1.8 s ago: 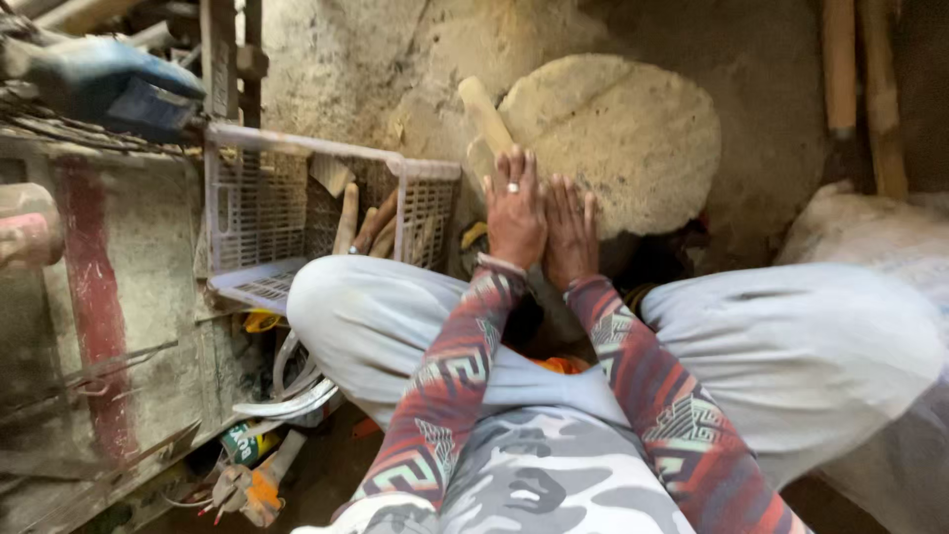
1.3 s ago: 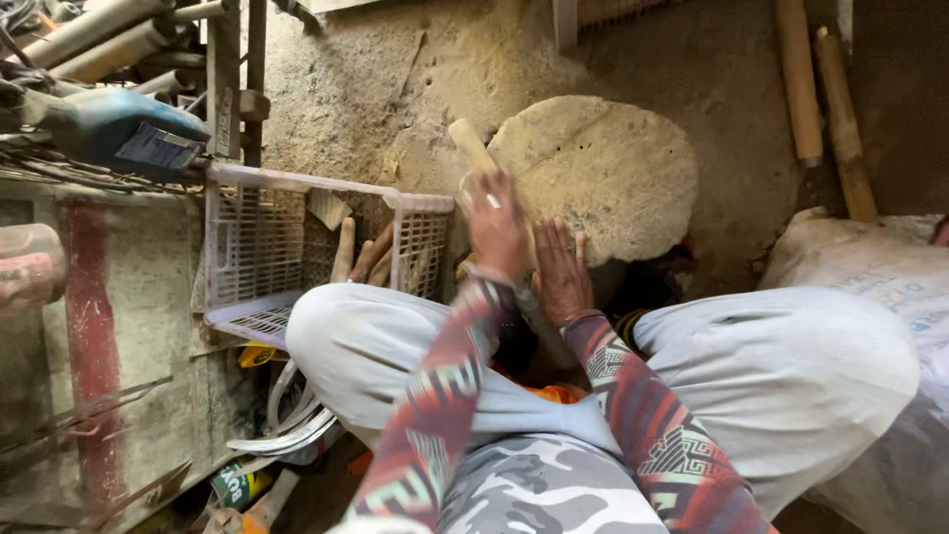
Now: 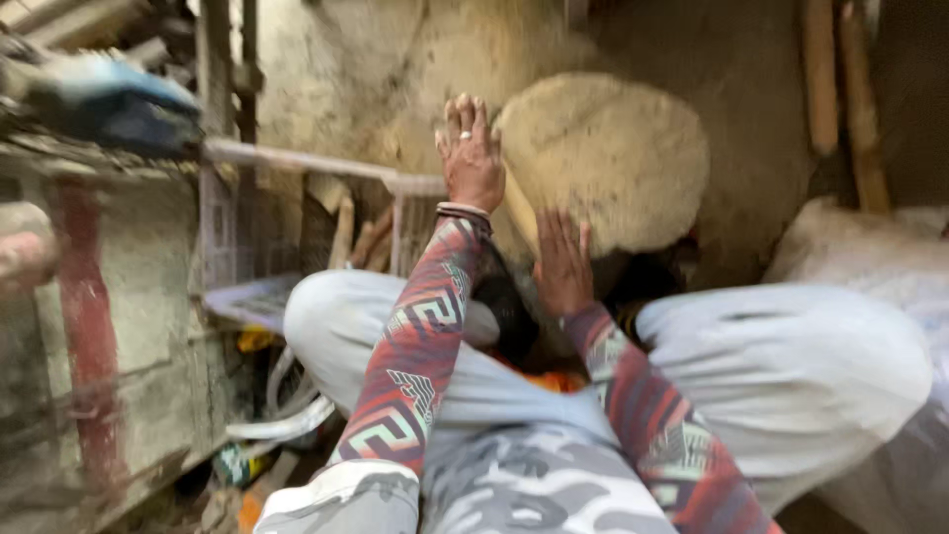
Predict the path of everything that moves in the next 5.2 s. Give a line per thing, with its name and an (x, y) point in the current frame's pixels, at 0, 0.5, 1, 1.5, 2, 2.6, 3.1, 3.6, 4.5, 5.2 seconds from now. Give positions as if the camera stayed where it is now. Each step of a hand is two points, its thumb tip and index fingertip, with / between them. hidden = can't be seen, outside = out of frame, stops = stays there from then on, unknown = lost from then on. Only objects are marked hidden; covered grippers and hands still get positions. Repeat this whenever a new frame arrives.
left hand: (498, 142)/(482, 105) (499, 163)/(486, 129) (511, 190)/(492, 152) (516, 187)/(510, 153) (523, 187)/(513, 154) (534, 213)/(522, 179) (509, 168)/(494, 135) (485, 144)/(466, 116) (520, 189)/(503, 156) (501, 139)/(484, 108)
right hand: (540, 263)/(543, 215) (536, 269)/(543, 216) (540, 259)/(543, 212) (539, 260)/(543, 212) (541, 261)/(546, 211) (542, 255)/(545, 212) (546, 262)/(546, 209) (555, 252)/(542, 205) (560, 257)/(548, 211) (538, 251)/(530, 217)

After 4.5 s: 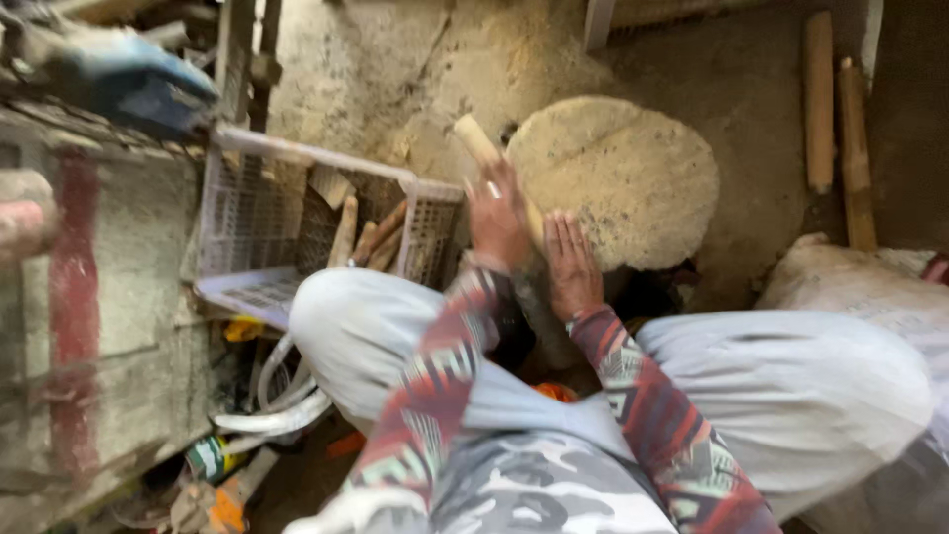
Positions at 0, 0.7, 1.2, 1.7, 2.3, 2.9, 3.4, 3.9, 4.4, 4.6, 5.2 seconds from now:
pale wooden tool handle: (519, 200) (518, 189) (516, 196) (523, 179) (534, 194) (535, 189) (541, 182) (540, 179) (541, 181) (545, 185) (545, 174)
left hand: (522, 192)/(507, 157) (508, 139)/(492, 106) (512, 112)/(498, 80) (521, 140)/(507, 102) (525, 123)/(510, 91) (531, 119)/(516, 86) (535, 130)/(524, 92) (534, 134)/(524, 94) (537, 126)/(530, 86) (549, 164)/(539, 121) (564, 200)/(556, 158)
right hand: (559, 263)/(551, 215) (539, 255)/(532, 221) (538, 247)/(521, 229) (552, 236)/(537, 246) (564, 239)/(539, 237) (560, 247)/(548, 243) (564, 241)/(552, 234) (573, 237)/(556, 241) stops

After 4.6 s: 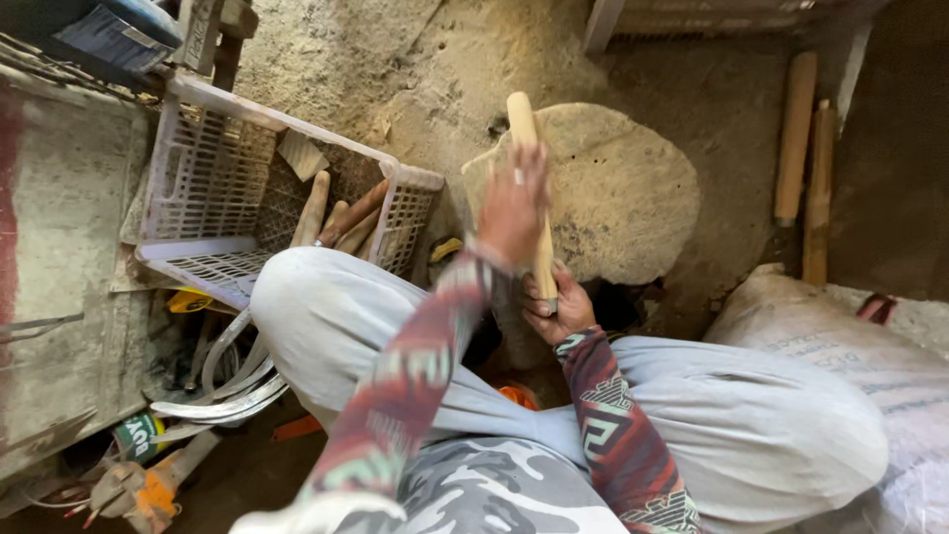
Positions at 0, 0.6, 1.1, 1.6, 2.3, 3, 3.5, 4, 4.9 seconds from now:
pale wooden tool handle: (537, 203) (539, 193) (533, 203) (541, 191) (539, 205) (557, 155) (547, 185) (494, 178) (451, 208)
small reddish sandpaper piece: hidden hidden hidden hidden hidden (459, 54) (444, 78) (456, 54) (533, 193)
left hand: (546, 184)/(543, 140) (555, 222)/(554, 180) (525, 129)/(516, 94) (544, 150)/(543, 104) (555, 180)/(547, 135) (434, 62)/(444, 45) (422, 75)/(439, 67) (403, 76)/(473, 77) (316, 172)/(356, 126)
right hand: (558, 259)/(538, 264) (563, 259)/(538, 262) (540, 271)/(541, 239) (561, 265)/(540, 278) (560, 270)/(539, 288) (546, 264)/(561, 243) (545, 260)/(561, 246) (524, 233)/(535, 181) (559, 195)/(557, 187)

